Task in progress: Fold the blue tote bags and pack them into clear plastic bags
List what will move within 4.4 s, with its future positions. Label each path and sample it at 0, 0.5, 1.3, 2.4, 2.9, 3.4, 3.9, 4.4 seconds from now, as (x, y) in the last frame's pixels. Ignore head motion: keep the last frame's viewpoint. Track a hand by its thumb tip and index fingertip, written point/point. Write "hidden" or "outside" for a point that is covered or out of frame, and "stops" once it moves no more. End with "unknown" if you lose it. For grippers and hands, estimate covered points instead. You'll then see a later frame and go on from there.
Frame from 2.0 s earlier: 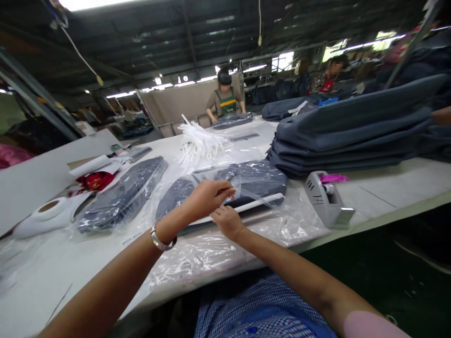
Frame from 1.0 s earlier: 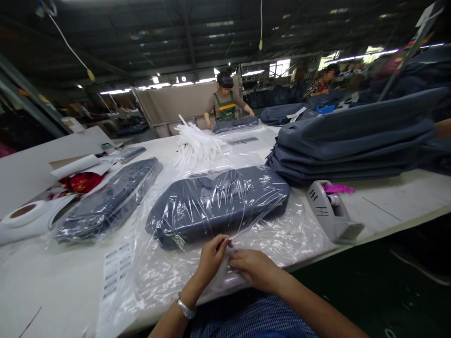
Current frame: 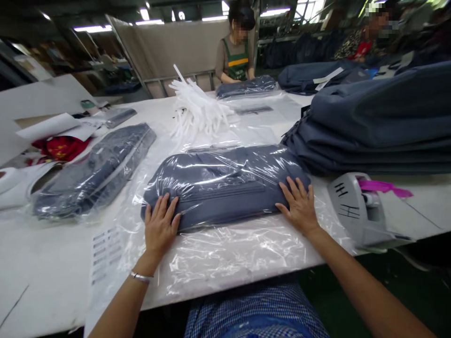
blue tote bag in clear plastic bag: (225, 185) (216, 187) (219, 186) (213, 189) (213, 190) (217, 190) (224, 185) (224, 185)
left hand: (178, 215)/(176, 198) (180, 217)/(176, 198) (182, 217)/(179, 199) (179, 216)/(179, 198) (179, 216)/(179, 198) (179, 215)/(179, 198) (180, 218)/(182, 203) (182, 229)/(191, 212)
right hand: (275, 201)/(280, 181) (307, 217)/(311, 197) (304, 267)/(291, 252) (341, 239)/(347, 222) (355, 238)/(351, 240) (366, 237)/(356, 237) (277, 227)/(270, 210) (272, 210)/(258, 197)

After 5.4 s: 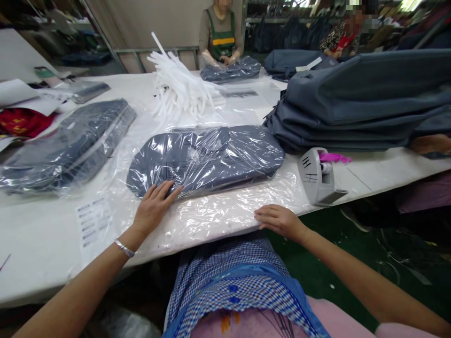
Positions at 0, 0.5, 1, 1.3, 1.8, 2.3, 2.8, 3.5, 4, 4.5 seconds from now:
blue tote bag in clear plastic bag: (208, 160) (205, 160) (204, 160) (211, 160) (221, 160) (217, 157) (218, 157) (204, 162) stops
left hand: (166, 199)/(181, 187) (166, 199)/(181, 187) (162, 200)/(181, 188) (164, 200)/(180, 187) (143, 228)/(151, 219) (126, 202)/(137, 197) (141, 176)/(141, 181) (147, 175)/(143, 182) unknown
right hand: (262, 226)/(254, 219) (258, 209)/(252, 204) (252, 170)/(247, 172) (243, 164)/(245, 168) (243, 165)/(244, 166) unknown

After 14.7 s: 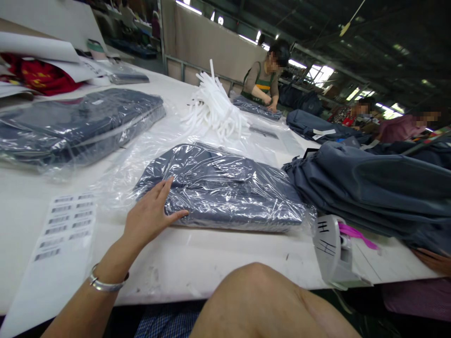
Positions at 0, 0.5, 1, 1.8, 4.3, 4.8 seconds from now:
blue tote bag in clear plastic bag: (222, 188) (222, 188) (222, 188) (222, 188) (252, 221) (248, 218)
left hand: (186, 207)/(171, 176) (186, 210)/(172, 179) (187, 212)/(172, 178) (186, 211)/(171, 178) (242, 266)/(240, 265) (33, 293)/outside

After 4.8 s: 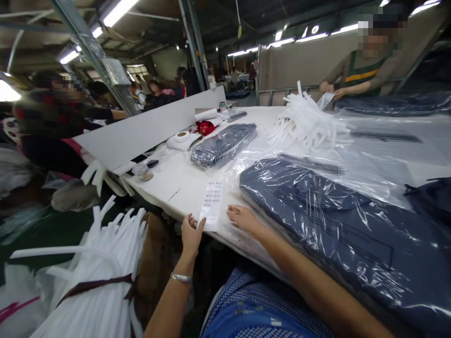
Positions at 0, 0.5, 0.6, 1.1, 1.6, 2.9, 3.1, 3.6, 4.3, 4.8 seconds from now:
white sheet of barcode labels: (211, 206) (207, 206) (212, 212) (218, 210) (218, 211) (222, 204) stops
small white barcode sticker: hidden hidden hidden hidden hidden (196, 195) (218, 204) (290, 216) (323, 219) (328, 199)
left hand: (203, 217)/(192, 213) (199, 222)/(190, 216) (201, 226)/(191, 218) (212, 214)/(206, 198) (212, 213)/(209, 199) (194, 197)/(185, 190) (219, 202)/(210, 185) (284, 224)/(290, 207) (319, 214)/(310, 195) (323, 194)/(324, 178)

